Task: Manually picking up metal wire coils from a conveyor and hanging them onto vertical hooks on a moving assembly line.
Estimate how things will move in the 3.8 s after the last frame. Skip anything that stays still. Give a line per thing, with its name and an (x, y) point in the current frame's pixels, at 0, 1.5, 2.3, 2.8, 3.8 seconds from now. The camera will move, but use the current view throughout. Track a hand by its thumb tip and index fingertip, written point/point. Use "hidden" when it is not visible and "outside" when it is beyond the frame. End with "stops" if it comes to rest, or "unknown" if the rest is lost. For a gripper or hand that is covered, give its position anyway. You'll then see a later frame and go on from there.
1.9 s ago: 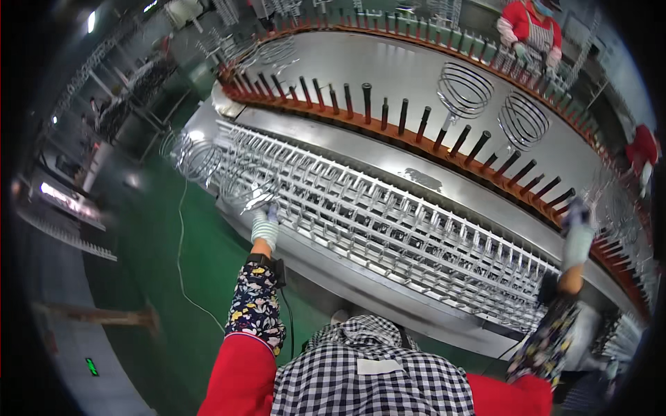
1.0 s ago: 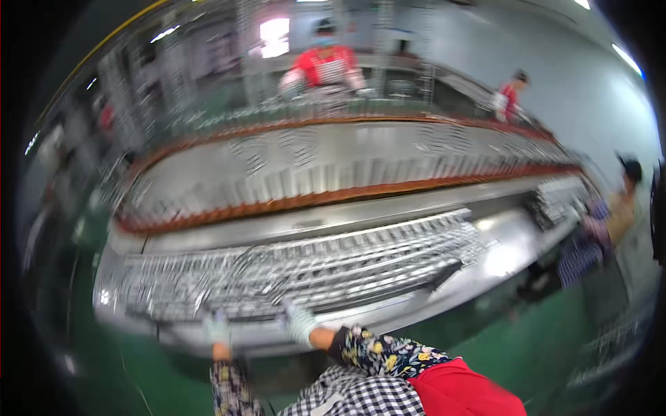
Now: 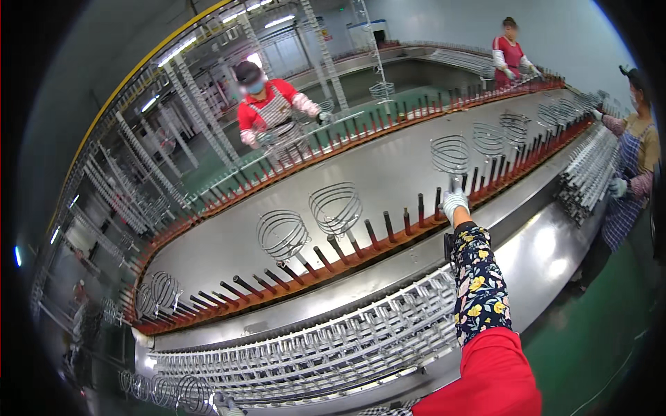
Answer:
long white hook rack: (302, 397) (304, 386) (347, 376) (336, 388) (309, 343)
chrome wire coil: (126, 382) hidden hidden (154, 387) (147, 365)
chrome wire coil: (142, 387) hidden hidden (176, 391) (164, 361)
chrome wire coil: (164, 391) (175, 377) (212, 388) (207, 393) (188, 355)
chrome wire coil: (195, 395) (221, 373) (252, 386) (248, 393) (225, 346)
chrome wire coil: (450, 156) (262, 407) hidden hidden (283, 332)
chrome wire coil: hidden hidden (502, 141) (481, 141) outside
left hand: (231, 401)/(219, 394) (260, 392)/(246, 386) (297, 391)/(284, 388) (290, 395)/(279, 391) (365, 414)/(348, 406)
right hand: (443, 192)/(447, 186) (326, 410)/(323, 399) (479, 243)/(477, 238) (471, 168)/(473, 167) (436, 376)/(438, 374)

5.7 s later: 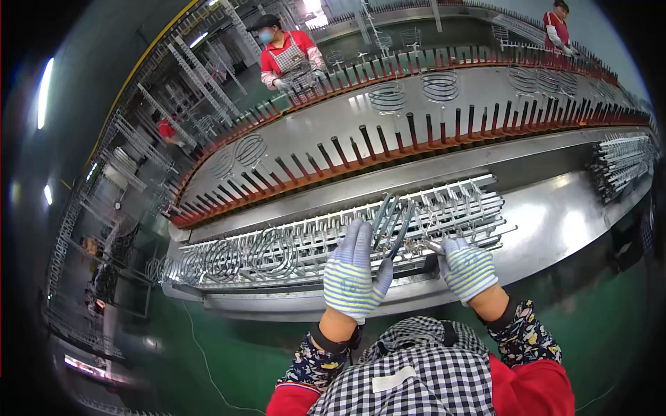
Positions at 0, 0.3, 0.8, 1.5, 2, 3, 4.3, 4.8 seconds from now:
chrome wire coil: (393, 227) (453, 212) (518, 203) (578, 184) (569, 179) (563, 188) stops
chrome wire coil: hidden hidden hidden hidden hidden (598, 85) (604, 174) (618, 175)
left hand: (383, 259)/(366, 226) (420, 248)/(404, 215) (462, 245)/(452, 205) (518, 226)/(512, 192) (515, 281)/(509, 261) (534, 278)/(521, 267) (605, 187)/(606, 176) (614, 185)/(616, 176)
right hand: (447, 255)/(449, 250) (474, 247)/(475, 244) (504, 244)/(505, 236) (541, 233)/(542, 225) (535, 223)/(532, 217) (569, 191)/(561, 186) (608, 213)/(598, 221) (619, 215)/(610, 223)

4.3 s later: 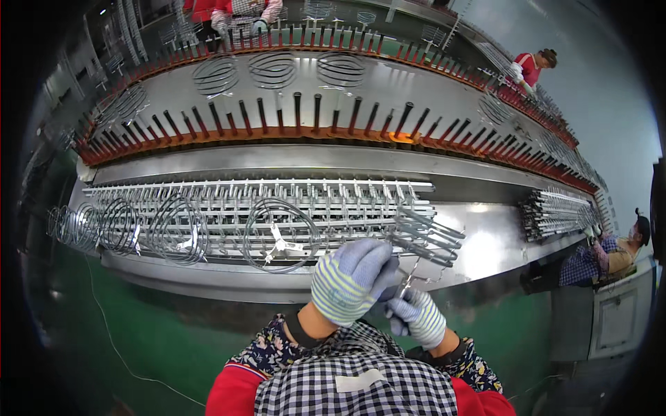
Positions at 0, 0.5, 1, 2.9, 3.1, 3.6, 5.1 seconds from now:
chrome wire coil: (280, 236) (280, 236) (280, 236) hidden hidden outside hidden
chrome wire coil: (425, 239) (447, 253) (484, 232) hidden hidden hidden hidden
left hand: (389, 265)/(389, 251) (422, 267)/(427, 257) (367, 322)/(361, 304) unknown
right hand: (394, 297)/(382, 295) (415, 312)/(398, 310) (438, 251)/(428, 255) outside outside outside (146, 383)/(147, 377)

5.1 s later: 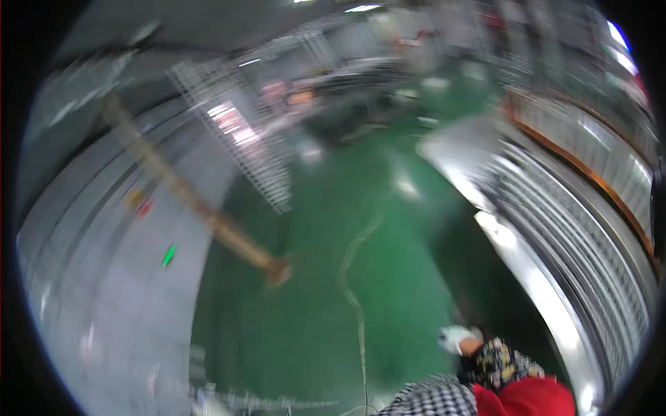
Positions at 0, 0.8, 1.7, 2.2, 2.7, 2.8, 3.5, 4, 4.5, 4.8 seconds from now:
long white hook rack: hidden (558, 285) (574, 283) (582, 312) (586, 316) (590, 316) (586, 337) (578, 334) stops
left hand: (216, 374)/(212, 367) (501, 169)/(505, 161) (506, 174)/(511, 167) (480, 178)/(481, 176) (505, 171)/(505, 170) (517, 182)/(518, 176) (510, 195)/(513, 188) (628, 255)/(636, 224) unknown
right hand: (440, 341)/(442, 337) (546, 269)/(559, 254) (609, 247)/(606, 239) (594, 280)/(591, 277) (591, 283)/(600, 282) (597, 305)/(607, 304) (618, 313)/(611, 313) unknown

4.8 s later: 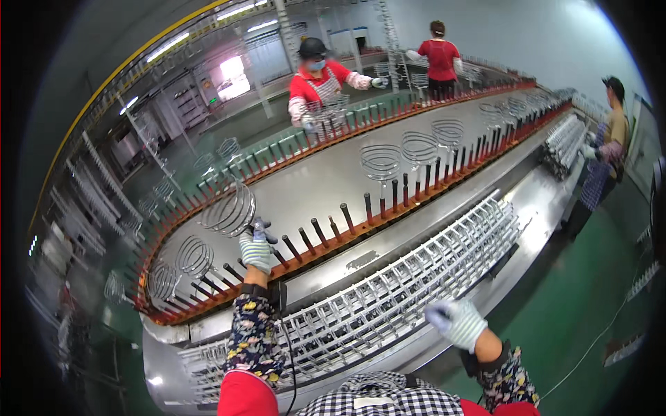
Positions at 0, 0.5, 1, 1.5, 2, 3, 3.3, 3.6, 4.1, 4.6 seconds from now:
long white hook rack: (380, 343) (380, 343) (380, 343) (380, 343) (380, 343) (371, 372) (350, 357) (347, 354) (368, 335) (375, 336)
chrome wire coil: (229, 208) outside (157, 385) (161, 389) (171, 388) (169, 383) (158, 386) (162, 390) (160, 394) (167, 391)
chrome wire coil: (381, 163) (364, 171) (183, 369) (172, 393) (171, 390) (208, 386) (198, 378) (209, 381) (206, 385) (215, 381)
chrome wire coil: hidden hidden hidden hidden hidden (413, 134) (386, 206) (311, 324) (313, 337) (290, 349)
left hand: (260, 221)/(263, 223) (253, 403)/(250, 399) (203, 393)/(203, 390) (214, 399)/(211, 393) (213, 398)/(212, 393) (242, 395)/(238, 390) (246, 390)/(238, 384) (251, 382)/(250, 379) (244, 384)/(242, 379) (251, 382)/(248, 377)
right hand: (430, 315)/(428, 313) (369, 197)/(371, 194) (258, 352)/(264, 351) (255, 391)/(251, 385) (250, 399)/(248, 387) (401, 169)/(402, 168) (354, 261)/(355, 269) (296, 366)/(299, 362) (292, 374)/(289, 371) (302, 376)/(303, 369)

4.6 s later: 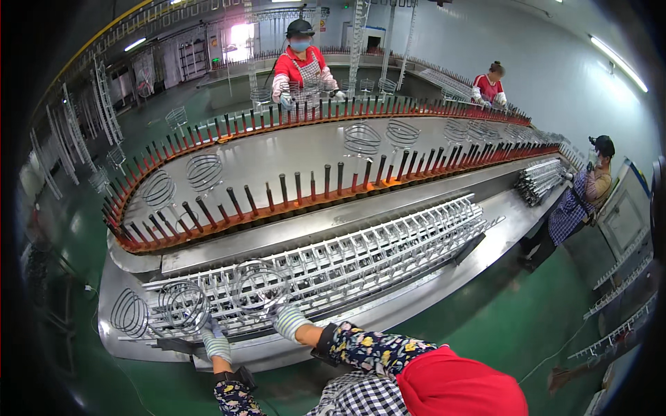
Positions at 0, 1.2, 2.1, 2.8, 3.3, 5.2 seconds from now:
long white hook rack: (328, 310) (405, 274) (354, 299) (390, 286) (389, 291) (408, 272)
chrome wire coil: (130, 313) (518, 152) (178, 300) (376, 208) (359, 202) hidden
chrome wire coil: (182, 307) (507, 165) (221, 291) (306, 255) (302, 242) (314, 257)
chrome wire coil: (258, 288) (478, 192) (250, 287) (335, 253) (327, 244) (345, 252)
chrome wire coil: hidden (410, 139) (334, 264) (340, 277) (336, 267) (384, 243)
chrome wire coil: hidden hidden hidden (470, 135) (464, 133) (428, 229)
left hand: (210, 324)/(207, 319) (423, 171)/(405, 163) (345, 274)/(342, 277) (336, 293)/(336, 297) (340, 290)/(329, 298) (424, 336)/(409, 341)
right hand: (266, 317)/(267, 311) (476, 228)/(475, 224) (473, 221)/(471, 220) (467, 223)/(464, 222) (451, 147)/(450, 149) (471, 153)/(469, 152)

